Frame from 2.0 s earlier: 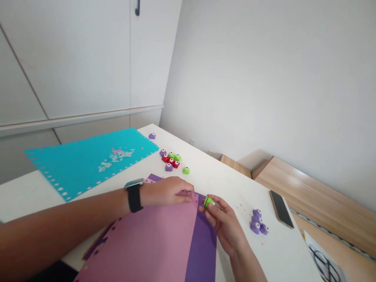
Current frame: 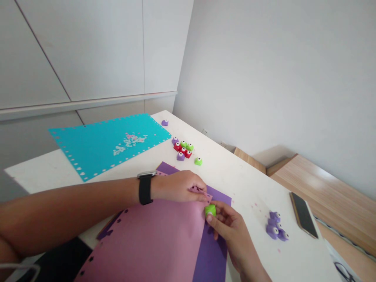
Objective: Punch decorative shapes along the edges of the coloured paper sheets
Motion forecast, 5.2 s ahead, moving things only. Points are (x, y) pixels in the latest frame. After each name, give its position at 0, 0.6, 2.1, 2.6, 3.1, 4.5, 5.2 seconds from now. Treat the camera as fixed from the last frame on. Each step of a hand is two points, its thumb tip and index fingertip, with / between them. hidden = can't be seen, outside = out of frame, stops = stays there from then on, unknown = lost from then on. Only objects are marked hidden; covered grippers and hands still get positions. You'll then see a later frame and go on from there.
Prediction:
green craft punch: (210, 211) (209, 211) (210, 209) (211, 209) (229, 196) (204, 164) (204, 164)
purple craft punch: (275, 215) (275, 215) (275, 215) (275, 215) (275, 215) (277, 218) (218, 211)
left hand: (209, 200)/(206, 201) (210, 203)/(206, 203) (210, 202)/(208, 202) (211, 201)/(208, 202) (205, 196)/(201, 196) (205, 196)/(202, 199) (207, 199)/(203, 197)
right hand: (208, 217)/(208, 204) (207, 221)/(208, 205) (208, 214)/(206, 205) (209, 212)/(206, 204) (229, 200)/(228, 192) (274, 211)/(281, 217) (210, 212)/(213, 201)

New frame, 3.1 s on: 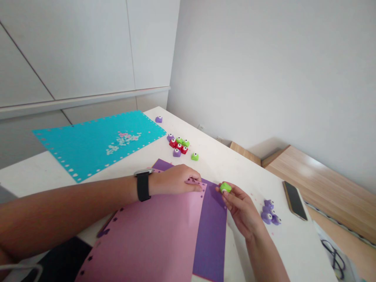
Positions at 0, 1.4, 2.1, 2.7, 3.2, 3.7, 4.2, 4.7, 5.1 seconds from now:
pink paper sheet: (150, 233) (150, 233) (156, 229) (153, 231) (151, 233) (151, 234) (151, 236) stops
green craft punch: (226, 188) (200, 159) stops
purple craft punch: (269, 204) (268, 204) (215, 202) (208, 204) (208, 203) (209, 203) (210, 203) (209, 204) (207, 204)
right hand: (225, 192)/(225, 184) (268, 200)/(275, 205) (208, 204)/(211, 194) (209, 209)/(203, 196) (208, 209)/(208, 199) stops

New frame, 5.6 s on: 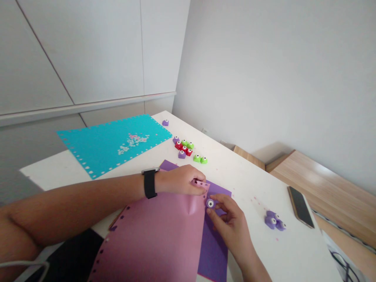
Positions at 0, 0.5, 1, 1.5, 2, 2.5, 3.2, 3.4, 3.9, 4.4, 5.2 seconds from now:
left hand: (205, 190)/(197, 192) (207, 191)/(200, 193) (208, 191)/(199, 193) (209, 194)/(199, 195) (208, 191)/(198, 193) (208, 191)/(202, 192) (208, 192)/(206, 192) (208, 192)/(208, 192) (209, 192)/(207, 191) (210, 193)/(208, 193) (209, 195)/(209, 194)
right hand: (210, 210)/(211, 199) (210, 208)/(212, 198) (211, 209)/(214, 198) (210, 208)/(213, 198) (210, 210)/(213, 201) (209, 215)/(214, 205) (212, 211)/(211, 202) (212, 212)/(209, 202) (212, 205)/(206, 205) (204, 209)/(204, 209) (204, 210)/(204, 205)

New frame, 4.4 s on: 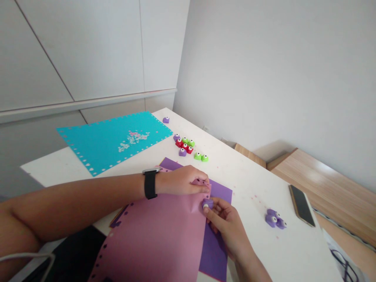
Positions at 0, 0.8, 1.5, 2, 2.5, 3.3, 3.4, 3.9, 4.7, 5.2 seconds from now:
pink paper sheet: (157, 233) (156, 233) (155, 233) (154, 235) (152, 235) (150, 237) (148, 238) (147, 235) (149, 235) (153, 237)
purple craft punch: (208, 204) (208, 204) (207, 203) (207, 203) (208, 201) (230, 184) (225, 177) (210, 164) stops
purple craft punch: (271, 221) (271, 221) (271, 221) (271, 221) (271, 221) (271, 221) (271, 221) (271, 221) (284, 225) (254, 201)
left hand: (210, 192)/(209, 191) (210, 193)/(209, 192) (210, 193)/(209, 192) (210, 194)/(210, 193) (210, 190)/(208, 190) (204, 193)/(202, 192) (204, 193)/(202, 192) (203, 193)/(202, 191) (202, 199)/(205, 193) (206, 193)/(205, 192)
right hand: (205, 207)/(205, 207) (205, 208)/(204, 203) (205, 206)/(204, 202) (206, 204)/(203, 201) (207, 205)/(206, 195) (227, 184)/(227, 183) (222, 178)/(225, 175) (215, 163)/(218, 158) (279, 223)/(276, 216) (249, 201)/(252, 196)

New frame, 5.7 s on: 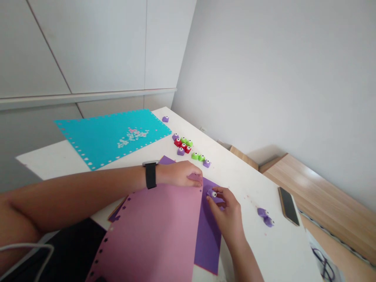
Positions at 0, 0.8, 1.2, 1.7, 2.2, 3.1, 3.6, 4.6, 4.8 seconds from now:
pink paper sheet: (156, 227) (154, 232) (153, 234) (152, 234) (151, 233) (154, 232) (156, 231) stops
purple craft punch: (211, 194) (206, 196) (203, 196) (202, 197) (199, 197) (196, 202) (200, 198) stops
right hand: (211, 197)/(213, 191) (208, 200)/(207, 194) (206, 202)/(204, 194) (203, 201)/(203, 196) (200, 203)/(203, 195) (196, 207)/(197, 198) (200, 199)/(200, 194) (199, 202)/(200, 199) (199, 202)/(200, 198)

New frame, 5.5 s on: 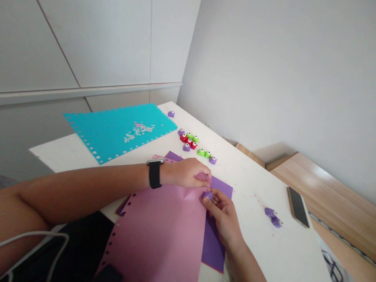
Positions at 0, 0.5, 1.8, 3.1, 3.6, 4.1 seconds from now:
pink paper sheet: (161, 227) (159, 227) (158, 218) (164, 217) stops
purple craft punch: (207, 196) (213, 194) (216, 154) stops
purple craft punch: (270, 212) (270, 212) (270, 212) (225, 189) (223, 195) (219, 195)
right hand: (205, 198)/(204, 193) (216, 194)/(213, 187) (278, 183)/(275, 180) (225, 194)/(224, 184) (219, 197)/(221, 189) (221, 195)/(220, 188)

